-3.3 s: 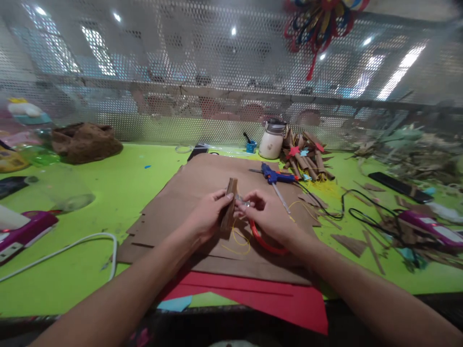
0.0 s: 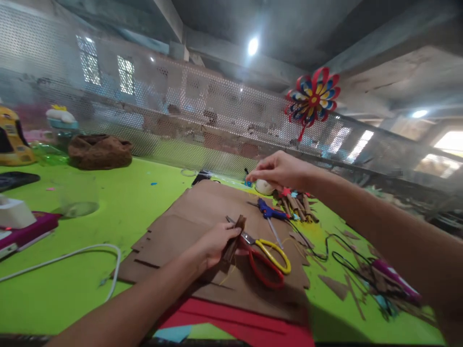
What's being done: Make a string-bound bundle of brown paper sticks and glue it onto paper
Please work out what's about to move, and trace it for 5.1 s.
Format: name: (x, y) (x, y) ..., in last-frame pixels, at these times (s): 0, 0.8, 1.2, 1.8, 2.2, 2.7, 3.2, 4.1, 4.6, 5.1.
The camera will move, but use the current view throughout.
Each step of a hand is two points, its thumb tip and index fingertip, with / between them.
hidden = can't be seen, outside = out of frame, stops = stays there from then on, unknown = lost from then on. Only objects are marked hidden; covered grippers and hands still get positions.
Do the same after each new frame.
bundle of brown paper sticks: (233, 241) (233, 242) (245, 242) (244, 247) (240, 245) (232, 222) (232, 219) (241, 228) (244, 229) (234, 216)
long yellow string: (250, 188) (260, 222) (264, 228) (261, 247) (248, 261) (235, 264) (238, 268) (244, 253) (244, 257) (237, 244)
left hand: (241, 230)/(244, 232) (246, 236)/(248, 236) (254, 249)/(253, 250) (254, 253)/(253, 251) (254, 244)/(254, 246) (240, 218)/(245, 215) (244, 218)/(245, 218) (251, 229)/(252, 231) (253, 230)/(255, 233) (242, 212)/(248, 208)
right hand: (251, 176)/(250, 183) (259, 254)/(245, 244) (242, 280)/(229, 263) (265, 285)/(252, 266) (257, 287)/(243, 267) (244, 309)/(243, 323) (250, 268)/(244, 275) (266, 211)/(260, 214) (269, 211)/(265, 213) (269, 214)/(263, 206)

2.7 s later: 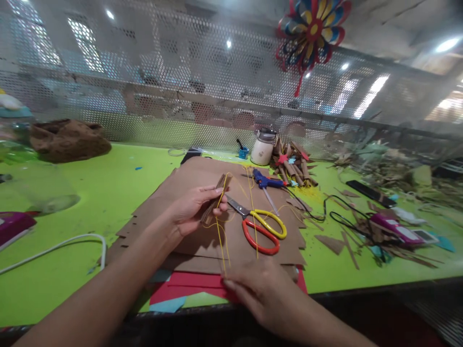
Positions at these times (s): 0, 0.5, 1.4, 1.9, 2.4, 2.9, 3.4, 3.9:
bundle of brown paper sticks: (216, 200) (214, 197) (225, 205) (226, 205) (214, 193) (201, 186) (206, 191) (208, 193)
long yellow string: (221, 241) (222, 246) (231, 229) (234, 232) (226, 219) (213, 217) (218, 218) (218, 222)
left hand: (224, 194)/(230, 190) (227, 194)/(229, 194) (235, 205)/(238, 206) (237, 205)/(240, 208) (222, 188)/(230, 183) (206, 178)/(208, 178) (211, 184)/(212, 182) (213, 186)/(212, 184)
right hand: (232, 281)/(233, 292) (233, 245)/(228, 253) (253, 183)/(248, 186) (260, 182)/(256, 184) (261, 185)/(255, 178) (212, 232)/(207, 230) (223, 223)/(223, 234) (218, 230)/(221, 243)

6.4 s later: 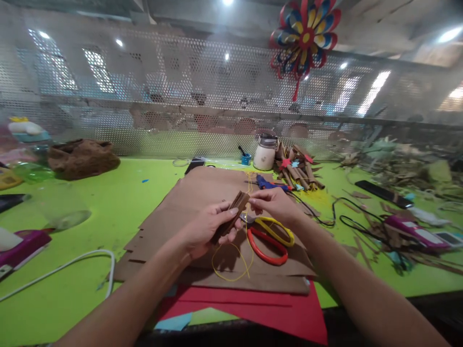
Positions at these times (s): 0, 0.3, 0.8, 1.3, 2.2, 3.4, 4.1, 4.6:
bundle of brown paper sticks: (231, 215) (231, 214) (226, 213) (237, 225) (225, 191) (228, 198) (218, 202) (230, 207)
long yellow string: (244, 236) (243, 238) (239, 236) (238, 252) (233, 206) (227, 200) (219, 227) (212, 241)
left hand: (241, 210)/(246, 209) (240, 212)/(246, 215) (235, 214)/(239, 217) (245, 232)/(247, 235) (233, 199)/(239, 207) (229, 204)/(238, 196) (221, 199)/(227, 202) (232, 204)/(238, 219)
right hand: (248, 202)/(248, 209) (245, 206)/(247, 215) (243, 213)/(240, 219) (252, 226)/(235, 204) (234, 203)/(234, 209) (226, 219)/(222, 217) (222, 247)/(220, 248) (258, 194)/(249, 190)

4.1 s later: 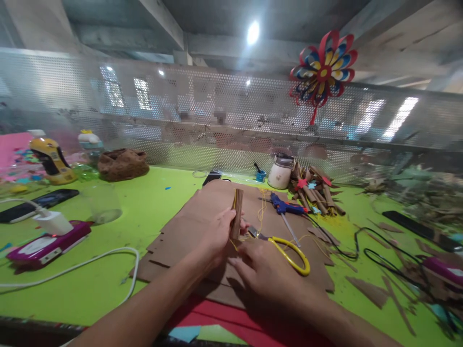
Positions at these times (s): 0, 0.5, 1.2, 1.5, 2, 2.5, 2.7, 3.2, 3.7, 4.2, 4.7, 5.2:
bundle of brown paper sticks: (236, 214) (247, 220) (252, 224) (255, 225) (254, 219) (251, 215) (247, 214) (241, 210) (244, 214) (239, 217) (250, 225) (257, 226)
long yellow string: (235, 239) (228, 251) (228, 253) (228, 252) (228, 254) (231, 252) (230, 252) (230, 247) (229, 247) (228, 250) (226, 266) (227, 268)
left hand: (238, 212)/(244, 215) (249, 217)/(253, 233) (254, 221)/(256, 239) (256, 223)/(252, 243) (255, 221)/(263, 230) (251, 220)/(263, 216) (248, 215)/(258, 219) (242, 210)/(247, 215) (247, 213)/(254, 214) (246, 216)/(246, 222) (258, 227)/(259, 232) (262, 232)/(262, 237)
right hand: (236, 259)/(234, 260) (275, 211)/(266, 206) (279, 213)/(273, 217) (280, 209)/(276, 215) (274, 209)/(271, 218) (267, 208)/(263, 217) (264, 212)/(257, 221) (254, 221)/(253, 234) (247, 233)/(242, 239) (240, 256)/(242, 259) (258, 215)/(257, 212) (266, 209)/(264, 215)

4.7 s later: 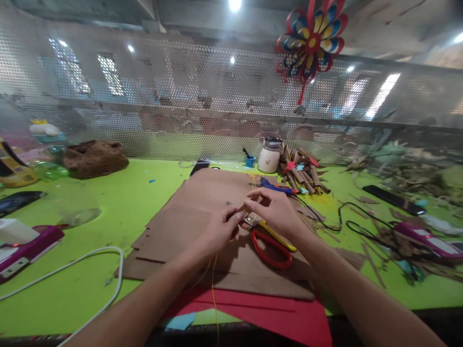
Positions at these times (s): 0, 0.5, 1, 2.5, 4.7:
bundle of brown paper sticks: (239, 213) (246, 213) (244, 216) (245, 209) (222, 205)
long yellow string: (216, 255) (217, 257) (215, 258) (218, 252) (213, 239)
left hand: (247, 213)/(248, 218) (251, 219)/(252, 223) (249, 220)/(250, 224) (248, 215)/(247, 219) (227, 207)/(229, 207)
right hand: (246, 202)/(246, 199) (254, 195)/(252, 201) (253, 205)/(250, 198) (260, 193)/(255, 191) (277, 195)/(272, 190)

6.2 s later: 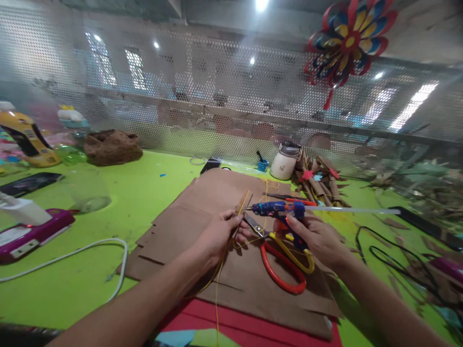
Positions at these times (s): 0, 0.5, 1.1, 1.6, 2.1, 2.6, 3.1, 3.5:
blue hot glue gun: (285, 212) (290, 210) (293, 206) (297, 203) (295, 204) (292, 210) (293, 209) (299, 202)
left hand: (244, 217)/(246, 221) (247, 219)/(249, 220) (249, 219)/(249, 223) (252, 220)/(250, 224) stops
right hand: (286, 217)/(280, 232) (290, 217)/(283, 233) (296, 212)/(290, 228) (298, 210)/(292, 222) (297, 212)/(296, 227) (293, 218)/(298, 242) (293, 218)/(300, 239) (299, 210)/(298, 225)

